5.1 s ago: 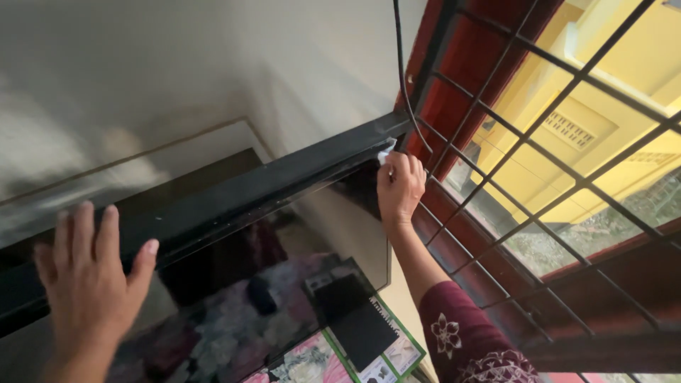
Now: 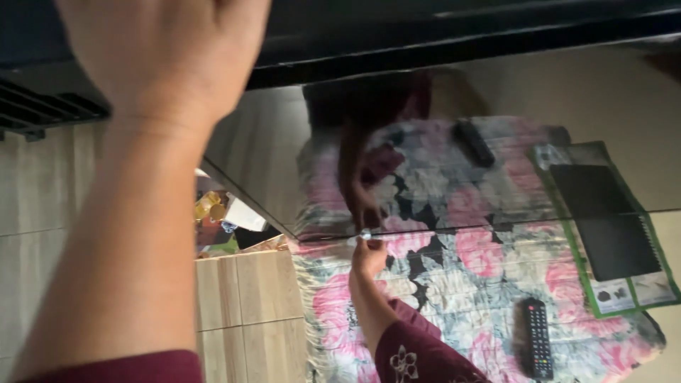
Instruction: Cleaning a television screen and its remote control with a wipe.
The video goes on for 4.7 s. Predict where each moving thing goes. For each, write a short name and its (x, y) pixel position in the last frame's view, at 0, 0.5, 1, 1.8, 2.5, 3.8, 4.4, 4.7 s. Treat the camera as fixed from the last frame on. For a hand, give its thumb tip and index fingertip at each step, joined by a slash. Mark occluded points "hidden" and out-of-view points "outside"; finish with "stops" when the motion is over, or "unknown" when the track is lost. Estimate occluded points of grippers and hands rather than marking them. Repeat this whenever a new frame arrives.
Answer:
small white wipe: (364, 236) (322, 243) (305, 239) (234, 186) (246, 219) (334, 185) (387, 163) (384, 169)
right hand: (360, 236)/(367, 242) (318, 244)/(325, 250) (301, 243)/(304, 247) (227, 198)/(231, 201) (267, 216)/(261, 205) (347, 200)/(353, 189) (392, 177)/(403, 170) (388, 179)/(400, 170)

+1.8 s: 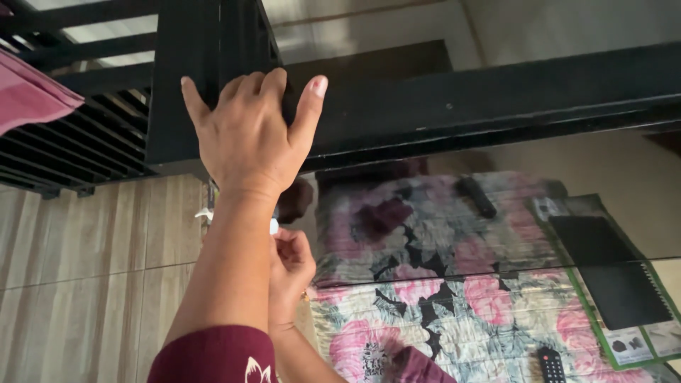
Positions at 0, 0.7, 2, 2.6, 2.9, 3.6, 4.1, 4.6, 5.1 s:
small white wipe: (273, 226) (286, 251) (355, 223) (397, 205) (394, 210) (573, 184) (414, 202) (513, 169) (521, 185)
left hand: (318, 82)/(281, 89) (312, 100)/(277, 71) (311, 98)/(275, 82) (309, 98)/(272, 78) (309, 96)/(271, 77) (303, 99)/(268, 78) (301, 100)/(267, 82) (301, 101)/(266, 88) (293, 104)/(261, 89)
right hand: (268, 235)/(271, 238) (302, 248)/(297, 240) (365, 236)/(370, 226) (401, 216)/(409, 210) (398, 218)/(407, 211) (561, 190)/(573, 196) (431, 209)/(438, 209) (506, 184)/(516, 181) (519, 202)/(521, 196)

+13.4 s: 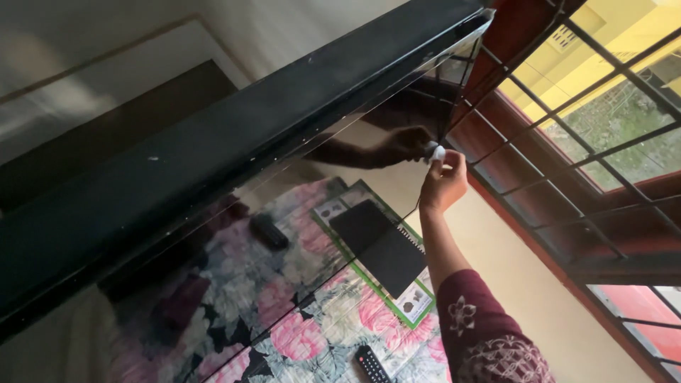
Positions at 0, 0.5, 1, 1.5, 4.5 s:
small white wipe: (437, 154) (371, 193) (197, 299) outside (153, 342)
right hand: (439, 155)/(443, 155) (375, 199)/(377, 198) (208, 308)/(204, 302) outside (164, 346)/(162, 341)

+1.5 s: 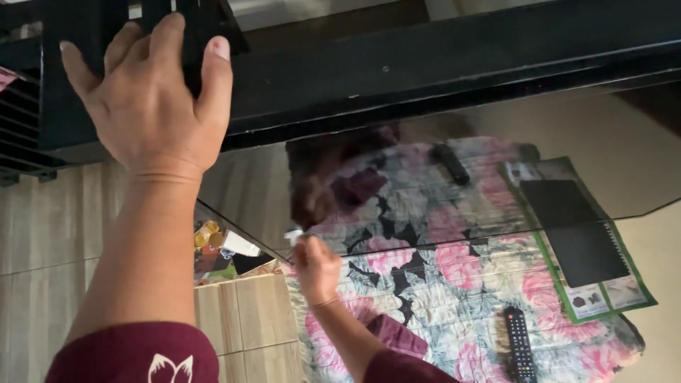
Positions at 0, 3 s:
small white wipe: (295, 236) (366, 230)
right hand: (303, 245)/(302, 241) (371, 238)/(373, 232)

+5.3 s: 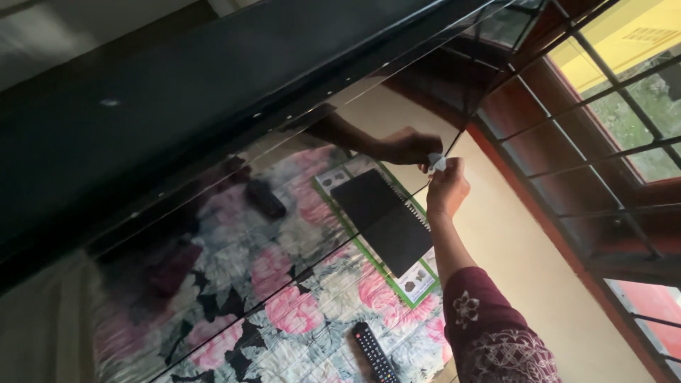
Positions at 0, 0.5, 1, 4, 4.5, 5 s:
small white wipe: (436, 163) (345, 218) (184, 315) (390, 197) (306, 242) (186, 316)
right hand: (443, 171)/(445, 167) (350, 226)/(355, 219) (191, 320)/(192, 313) (393, 201)/(398, 198) (312, 246)/(315, 242) (188, 321)/(192, 315)

